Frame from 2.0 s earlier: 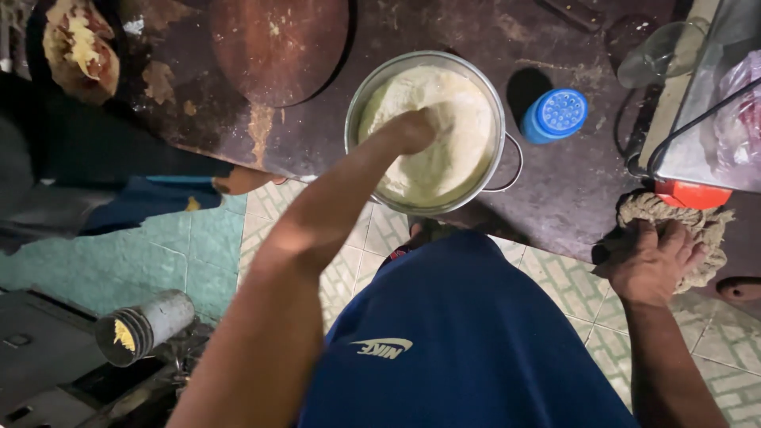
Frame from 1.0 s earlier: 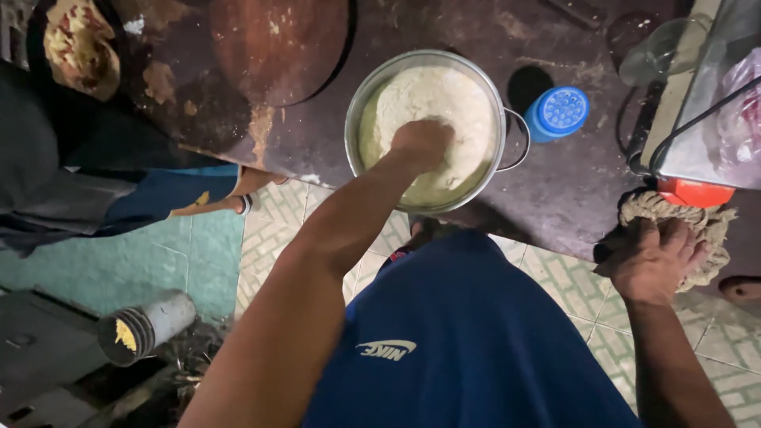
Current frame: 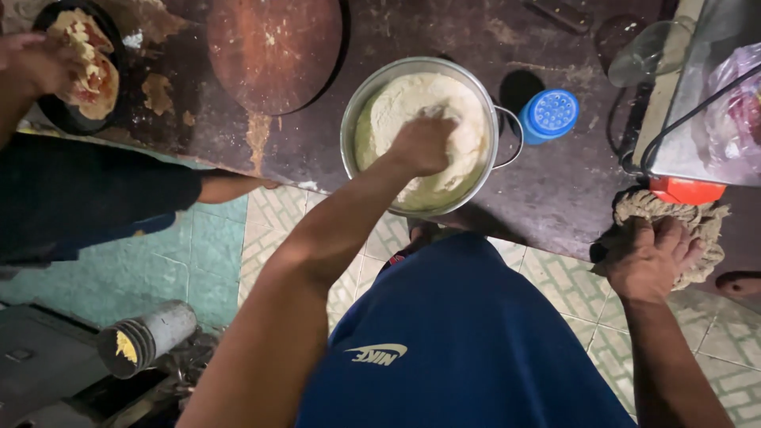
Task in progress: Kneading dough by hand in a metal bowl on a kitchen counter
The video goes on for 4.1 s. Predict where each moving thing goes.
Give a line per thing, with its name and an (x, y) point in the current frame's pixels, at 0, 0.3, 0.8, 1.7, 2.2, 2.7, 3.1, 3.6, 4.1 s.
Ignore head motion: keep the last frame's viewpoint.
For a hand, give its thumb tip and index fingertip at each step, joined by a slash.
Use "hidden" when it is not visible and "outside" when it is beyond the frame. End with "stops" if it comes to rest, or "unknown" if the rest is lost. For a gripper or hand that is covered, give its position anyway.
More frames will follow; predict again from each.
left hand: (441, 155)/(454, 128) (439, 145)/(447, 143) (419, 154)/(428, 149) (462, 142)/(457, 145) (410, 140)/(417, 118) (424, 165)/(436, 155) (427, 154)/(434, 155) (430, 158)/(442, 148) (452, 156)/(455, 153)

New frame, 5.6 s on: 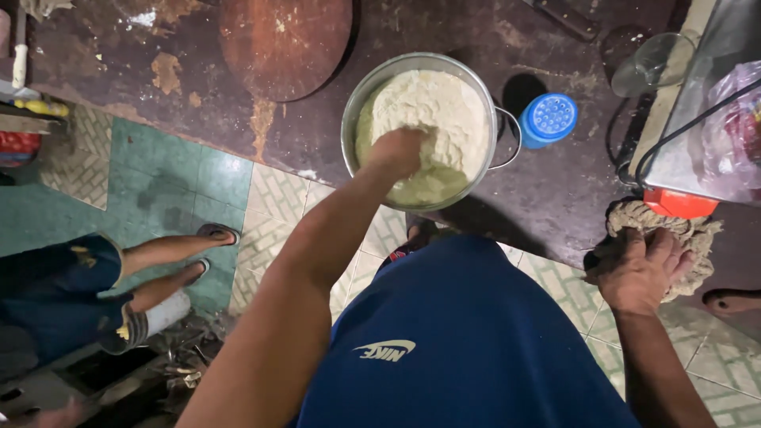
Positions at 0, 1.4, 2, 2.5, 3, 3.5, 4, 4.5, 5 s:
metal pot with a loop handle: (419, 132) (419, 132) (419, 132) (419, 132) (419, 132) (419, 132) (408, 144) (403, 120) (397, 119)
floury white dough: (426, 131) (430, 135) (429, 135) (425, 136) (427, 131) (427, 131) (418, 141) (412, 123) (410, 125)
left hand: (407, 154)/(426, 137) (414, 144)/(437, 143) (409, 124)/(424, 115) (412, 131)/(425, 129) (409, 137)/(411, 125) (442, 155)/(451, 140) (418, 165)/(427, 130) (416, 163)/(425, 152) (374, 131)/(395, 101)
right hand: (605, 263)/(630, 228) (478, 385)/(493, 377) (479, 370)/(504, 361) (522, 323)/(530, 313) (544, 145)/(583, 116) (493, 160)/(522, 136) (462, 177)/(495, 160) (493, 157)/(516, 155) (535, 132)/(597, 105)

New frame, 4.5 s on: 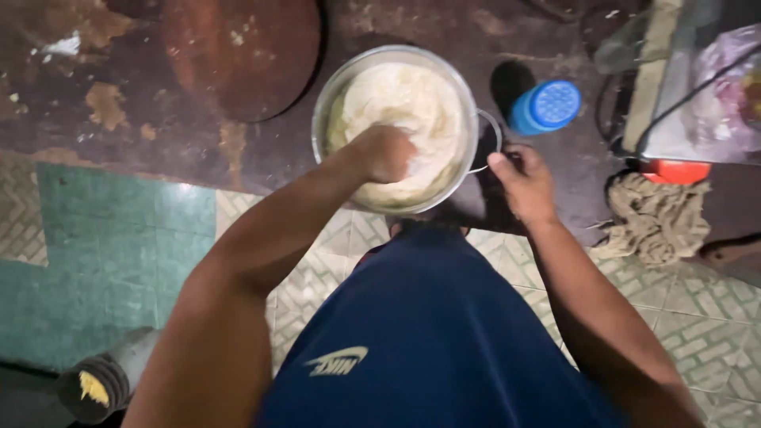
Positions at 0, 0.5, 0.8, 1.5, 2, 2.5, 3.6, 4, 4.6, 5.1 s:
floury white dough: (400, 130) (400, 133) (399, 134) (386, 136) (379, 135) (387, 131) (393, 130) (398, 129) (414, 133) (402, 133)
blue plastic shaker: (546, 107) (555, 109) (575, 173) (442, 132) (383, 109) (433, 190) (561, 159) (596, 120) stops
left hand: (412, 171)/(417, 157) (364, 145)/(380, 110) (378, 142)/(388, 114) (361, 171)/(380, 149) (375, 192)/(387, 188) (356, 143)/(372, 125) (359, 137)/(368, 106) (389, 144)/(394, 110) (454, 100)/(441, 88) (385, 155)/(397, 145)
right hand: (491, 154)/(510, 147) (532, 124)/(592, 91) (557, 185)/(617, 137) (419, 156)/(442, 94) (371, 137)/(367, 60) (434, 221)/(419, 147) (536, 176)/(592, 138) (565, 139)/(636, 116) (472, 134)/(507, 94) (442, 168)/(467, 128)

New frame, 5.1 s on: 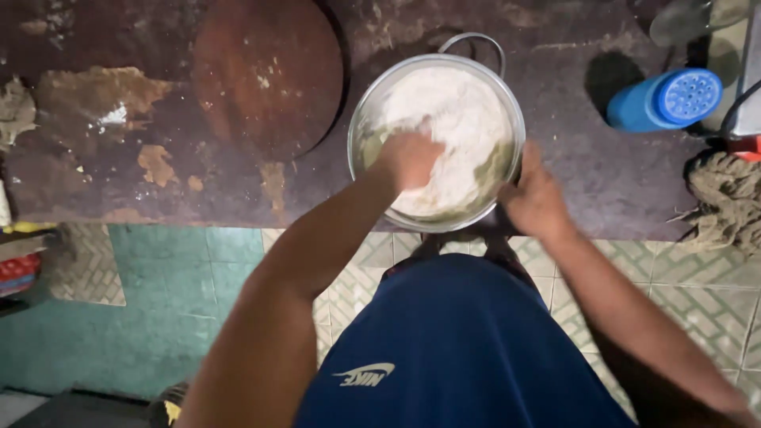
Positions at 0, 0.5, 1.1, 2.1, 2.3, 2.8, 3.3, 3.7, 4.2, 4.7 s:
metal pot with a loop handle: (436, 143) (447, 140) (446, 143) (452, 132) (451, 133) (455, 132) (452, 128) (453, 134) (451, 130) (459, 138)
left hand: (427, 166)/(437, 154) (429, 160)/(426, 158) (422, 157)/(415, 147) (443, 130)/(439, 128) (423, 153)/(418, 134) (467, 158)/(461, 152) (447, 129)/(440, 122) (427, 94)/(410, 96) (440, 182)/(429, 186) (448, 140)/(440, 135)
right hand: (493, 178)/(517, 129) (506, 166)/(533, 119) (495, 192)/(510, 168) (498, 176)/(521, 137) (491, 194)/(507, 174) (524, 130)/(538, 105) (510, 173)/(526, 145) (514, 171)/(535, 131) (518, 159)/(537, 118) (528, 161)/(580, 114)

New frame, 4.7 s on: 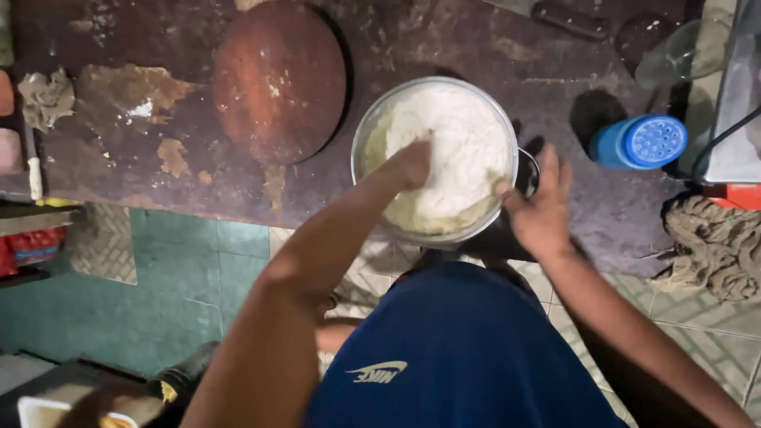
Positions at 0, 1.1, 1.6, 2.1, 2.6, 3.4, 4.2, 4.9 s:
left hand: (435, 160)/(429, 154) (436, 151)/(432, 152) (399, 152)/(393, 146) (453, 178)/(446, 178) (450, 147)/(439, 143) (467, 149)/(460, 146) (427, 169)/(420, 167) (431, 196)/(425, 196)
right hand: (498, 187)/(549, 146) (499, 156)/(513, 130) (464, 206)/(502, 169) (491, 173)/(514, 130) (498, 179)/(500, 156) (495, 182)/(512, 139) (496, 172)/(529, 138) (504, 167)/(526, 124)

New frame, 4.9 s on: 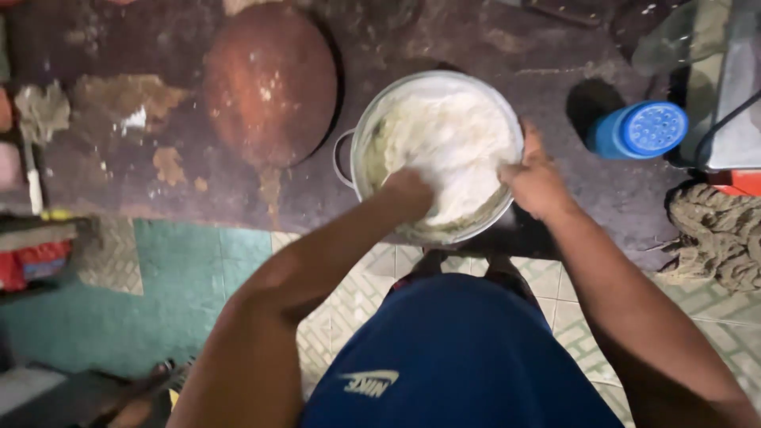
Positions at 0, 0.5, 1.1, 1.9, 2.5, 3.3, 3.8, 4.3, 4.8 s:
metal pot with a loop handle: (436, 158) (440, 148) (454, 132) (448, 138) (446, 129) (441, 133) (444, 124) (437, 134) (442, 137)
floury white dough: (444, 153) (451, 147) (464, 130) (456, 136) (455, 128) (448, 133) (455, 130) (440, 139) (447, 140)
left hand: (427, 194)/(420, 194) (447, 139)/(441, 141) (465, 103)/(462, 96) (438, 153)/(433, 147) (487, 121)/(472, 119) (439, 139)/(434, 135) (495, 89)/(489, 91) (422, 183)/(412, 188) (437, 156)/(430, 156)
right hand: (498, 164)/(519, 119) (491, 165)/(538, 134) (521, 157)/(525, 132) (469, 203)/(501, 183) (505, 171)/(530, 131) (488, 166)/(517, 127) (509, 150)/(514, 114) (505, 150)/(516, 115) (505, 114)/(522, 84)

